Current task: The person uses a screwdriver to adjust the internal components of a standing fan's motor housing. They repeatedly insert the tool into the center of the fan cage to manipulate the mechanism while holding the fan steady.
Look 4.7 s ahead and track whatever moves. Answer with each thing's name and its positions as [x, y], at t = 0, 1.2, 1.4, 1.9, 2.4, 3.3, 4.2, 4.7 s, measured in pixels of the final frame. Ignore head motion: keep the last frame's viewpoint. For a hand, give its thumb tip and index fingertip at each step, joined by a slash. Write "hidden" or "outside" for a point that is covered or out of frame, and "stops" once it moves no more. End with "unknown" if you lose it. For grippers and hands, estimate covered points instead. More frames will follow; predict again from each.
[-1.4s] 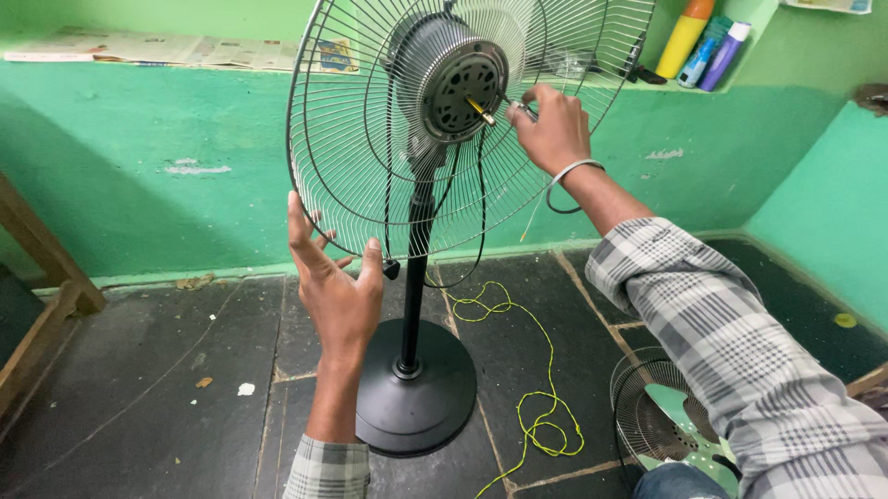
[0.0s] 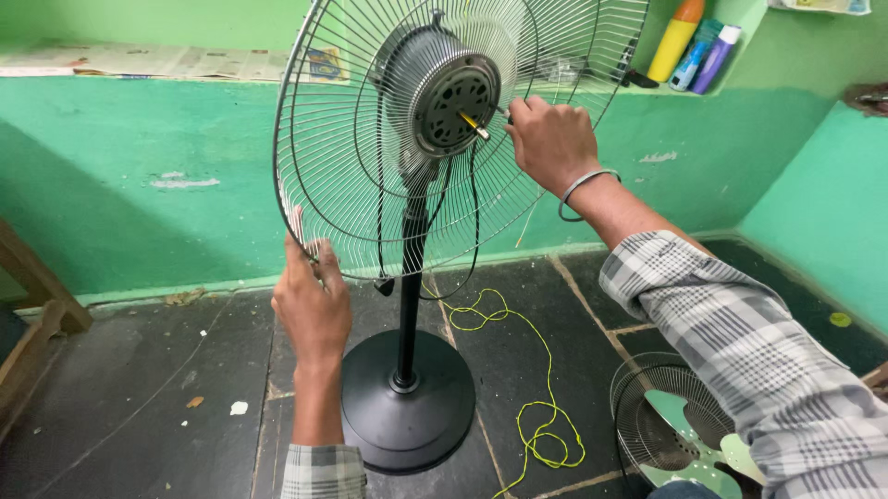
left hand: [324, 245]/[296, 230] [325, 245]/[296, 205] [328, 245]/[297, 206] [329, 248]/[299, 205] [330, 250]/[303, 206] stops

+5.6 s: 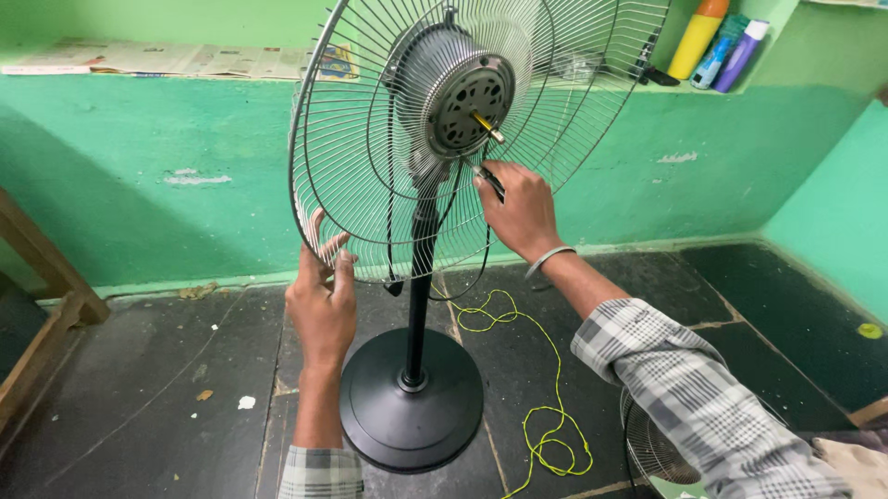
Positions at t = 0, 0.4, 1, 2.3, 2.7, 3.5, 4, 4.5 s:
right hand: [477, 178]/[484, 166] [479, 172]/[484, 164] [477, 177]/[482, 167] [474, 177]/[495, 175] [472, 173]/[494, 177] [475, 183]/[494, 161] [472, 174]/[488, 180] [473, 173]/[499, 182]

